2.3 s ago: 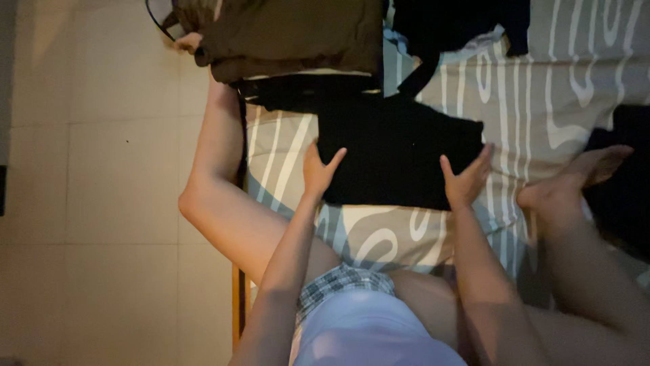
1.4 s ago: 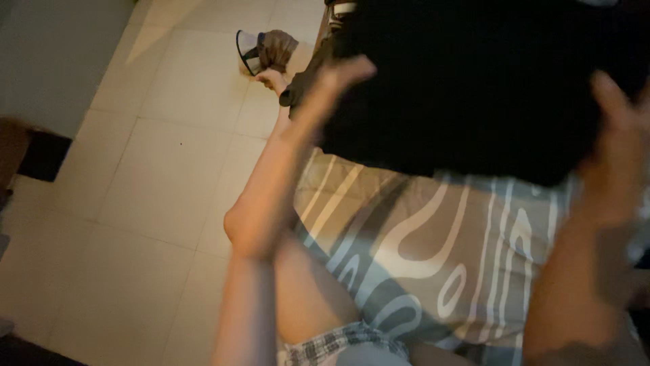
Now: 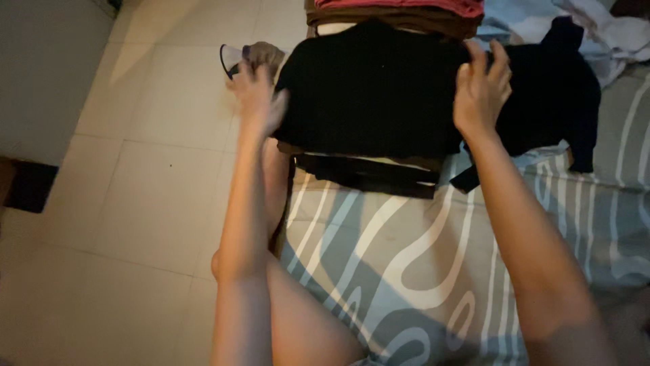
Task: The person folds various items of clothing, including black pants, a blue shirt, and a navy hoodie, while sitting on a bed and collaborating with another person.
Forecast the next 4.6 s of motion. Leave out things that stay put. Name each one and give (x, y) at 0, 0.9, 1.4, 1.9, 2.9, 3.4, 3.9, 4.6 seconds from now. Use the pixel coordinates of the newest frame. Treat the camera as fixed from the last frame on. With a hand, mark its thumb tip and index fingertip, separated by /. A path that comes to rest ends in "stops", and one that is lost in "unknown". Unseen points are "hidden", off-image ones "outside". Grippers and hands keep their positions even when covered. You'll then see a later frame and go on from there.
black long-sleeved top: (523, 107) (517, 122) (515, 146) (537, 209) (599, 231) (629, 252) (535, 259) (508, 191)
left hand: (289, 88)/(270, 61) (433, 211)/(443, 201) (479, 236)/(479, 206) (586, 247)/outside (464, 214)/(462, 206) outside (609, 273)/(609, 249) (538, 168)/(558, 151)
right hand: (459, 73)/(466, 50) (532, 127)/(548, 83) (594, 137)/(581, 127) (588, 240)/(603, 181) outside outside outside outside/(649, 219)

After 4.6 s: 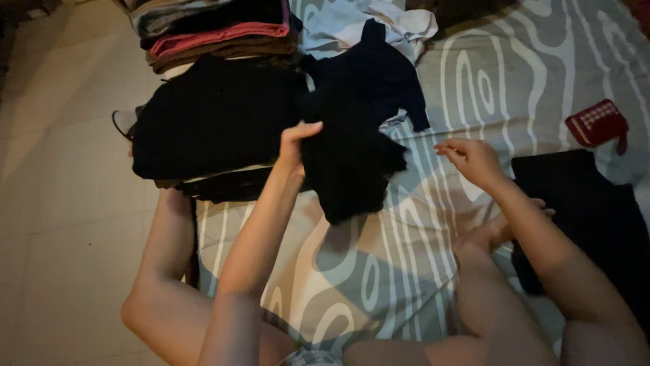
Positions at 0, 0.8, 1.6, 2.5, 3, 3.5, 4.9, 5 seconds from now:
black long-sleeved top: (350, 158) (357, 177) (414, 39) (400, 177) (393, 184) (397, 179) (403, 182) (406, 181)
left hand: (320, 126)/(339, 113) (319, 124)/(333, 115) (337, 16)/(328, 23) (341, 218)/(341, 201) (370, 218)/(364, 215) (367, 231)/(366, 221) (379, 232)/(373, 194) (382, 214)/(375, 179)
right hand: (444, 151)/(438, 144) (401, 203)/(407, 186) (531, 80)/(553, 61) (456, 229)/(459, 221) (401, 149)/(401, 143) (405, 125)/(398, 126) (477, 184)/(489, 169) (475, 177)/(487, 165)

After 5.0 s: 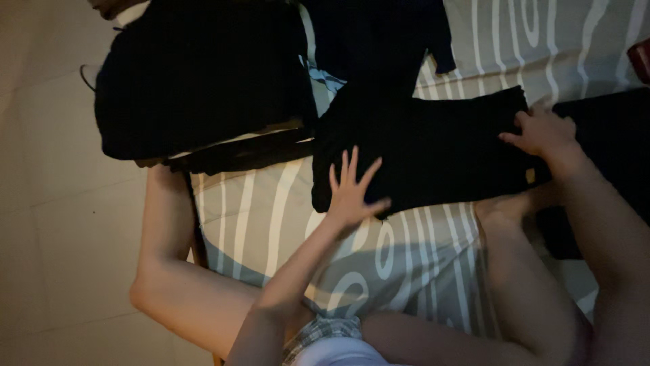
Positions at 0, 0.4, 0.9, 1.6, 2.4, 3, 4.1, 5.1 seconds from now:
black long-sleeved top: (416, 153) (417, 154) (414, 150) (411, 160) (412, 173) (408, 161) (411, 160) (413, 133)
left hand: (386, 201)/(378, 159) (380, 74)/(369, 54) (396, 55)/(393, 53) (379, 174)/(381, 163) (341, 138)/(344, 130) (321, 115)/(316, 93) (367, 127)/(369, 106) (332, 102)/(327, 68)
right hand: (501, 140)/(517, 122) (501, 140)/(507, 127) (479, 136)/(484, 126) (442, 130)/(453, 122) (529, 66)/(532, 62) (559, 110)/(575, 106) (503, 122)/(506, 103) (456, 162)/(460, 151)

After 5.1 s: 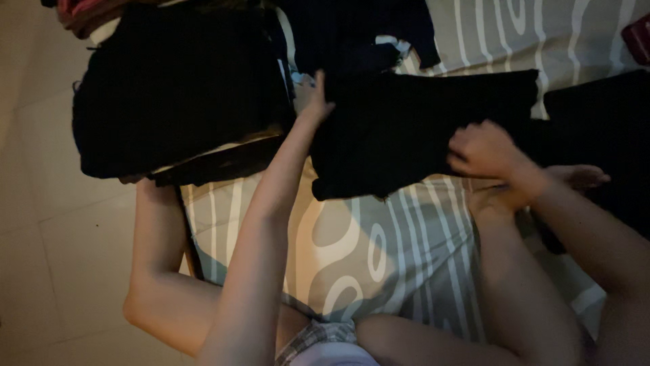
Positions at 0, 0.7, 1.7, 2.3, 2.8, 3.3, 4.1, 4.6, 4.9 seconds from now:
black long-sleeved top: (411, 130) (414, 131) (423, 172) (418, 126) (415, 118) (412, 115) (411, 123) (385, 98) (431, 76)
left hand: (327, 104)/(319, 71) (347, 204)/(349, 186) (332, 234)/(335, 225) (311, 86)/(309, 81) (303, 76)/(302, 72) (352, 127)/(339, 89) (401, 147)/(389, 105) (357, 80)/(378, 65) (387, 67)/(412, 51)
right hand: (457, 157)/(461, 145) (507, 173)/(496, 159) (560, 196)/(554, 181) (545, 105)/(542, 92) (542, 88)/(544, 74) (465, 103)/(480, 78) (414, 148)/(412, 108) (413, 136)/(415, 101) (441, 124)/(458, 96)

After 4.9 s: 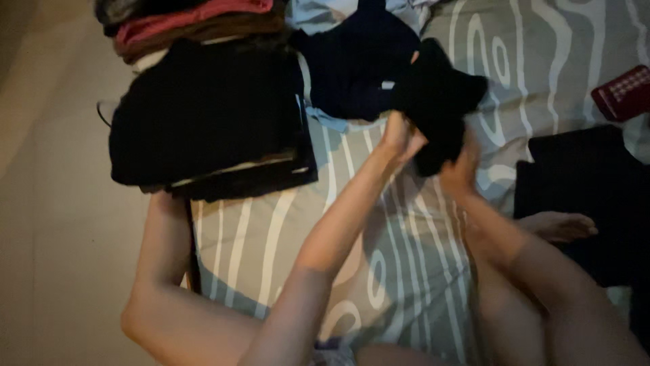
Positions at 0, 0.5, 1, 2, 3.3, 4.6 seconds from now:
black long-sleeved top: (439, 107) (386, 146) (383, 145) (374, 147) (310, 238) (294, 249)
left hand: (402, 95)/(425, 83) (339, 161)/(334, 151) (337, 162)/(339, 157) (369, 168)/(362, 140) (253, 268)/(252, 251) (196, 226)/(193, 227)
right hand: (444, 150)/(461, 126) (433, 187)/(423, 152) (419, 184)/(424, 151) (410, 145)/(413, 127) (372, 249)/(363, 228) (359, 182)/(358, 176)

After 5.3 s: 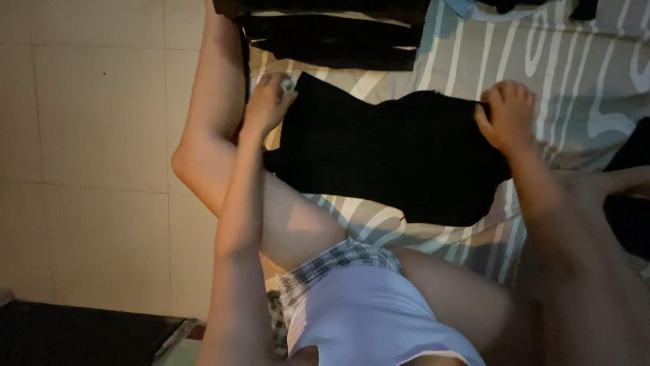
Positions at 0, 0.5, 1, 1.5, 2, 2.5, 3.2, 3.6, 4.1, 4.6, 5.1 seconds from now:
black long-sleeved top: (388, 153) (383, 148) (387, 141) (396, 134) (399, 138) (395, 139) (398, 135) (398, 136) (403, 136) (397, 139) (391, 140)
left hand: (295, 98)/(286, 79) (281, 77)/(275, 67) (293, 81)/(279, 60) (371, 166)/(379, 150) (341, 157)/(350, 146) (338, 173)/(342, 171) (310, 138)/(303, 130) (302, 135)/(298, 121) (320, 133)/(324, 108) (360, 180)/(371, 141) (361, 179)/(370, 140)
right hand: (477, 108)/(486, 102) (435, 84)/(439, 82) (443, 89)/(453, 77) (384, 168)/(392, 162) (402, 169)/(404, 165) (393, 194)/(394, 180) (412, 180)/(411, 173) (466, 206)/(466, 194) (511, 179)/(526, 162) (506, 167)/(510, 138) (473, 150)/(487, 128)

